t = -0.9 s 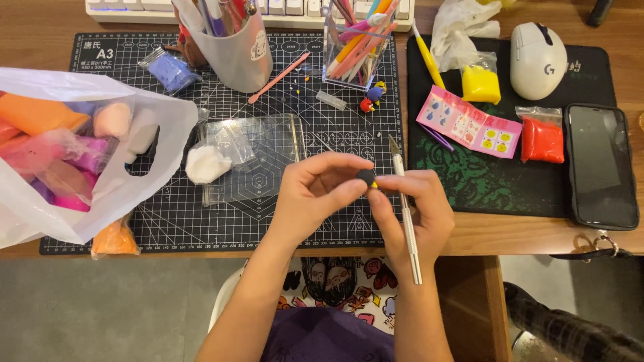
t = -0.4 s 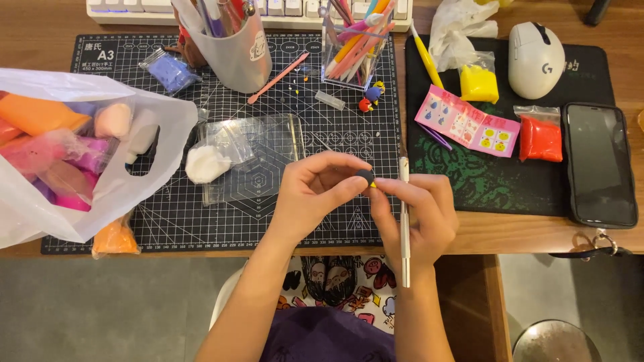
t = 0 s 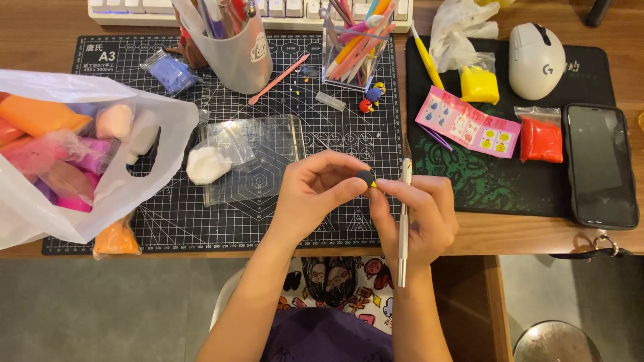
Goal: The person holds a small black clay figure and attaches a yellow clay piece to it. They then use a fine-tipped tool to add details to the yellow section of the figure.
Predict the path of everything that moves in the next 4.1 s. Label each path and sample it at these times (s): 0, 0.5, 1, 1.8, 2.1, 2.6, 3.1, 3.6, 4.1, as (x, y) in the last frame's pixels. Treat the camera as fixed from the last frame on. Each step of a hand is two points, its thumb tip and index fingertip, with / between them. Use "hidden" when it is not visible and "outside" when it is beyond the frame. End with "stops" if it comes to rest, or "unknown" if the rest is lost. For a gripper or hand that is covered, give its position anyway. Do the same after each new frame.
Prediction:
small black clay figure with yellow piece: (366, 179) (363, 176) (357, 172) (376, 205) (376, 201) (379, 207) (382, 200) (376, 200) (368, 246)
silver craft knife: (404, 218) (429, 202) (410, 180) (421, 201) (428, 215) stops
left hand: (367, 185)/(366, 166) (357, 170)/(368, 164) (349, 167)/(368, 166) (358, 189)/(384, 194) (363, 206)/(383, 193) (371, 215)/(382, 185) (377, 211)/(383, 181) (366, 203)/(381, 182) (357, 242)/(376, 225)
right hand: (373, 182)/(382, 181) (415, 175)/(423, 163) (426, 172)/(401, 160) (367, 220)/(378, 201) (375, 230)/(396, 204) (388, 213)/(396, 211) (389, 206)/(400, 202) (383, 211)/(399, 198) (365, 251)/(376, 251)

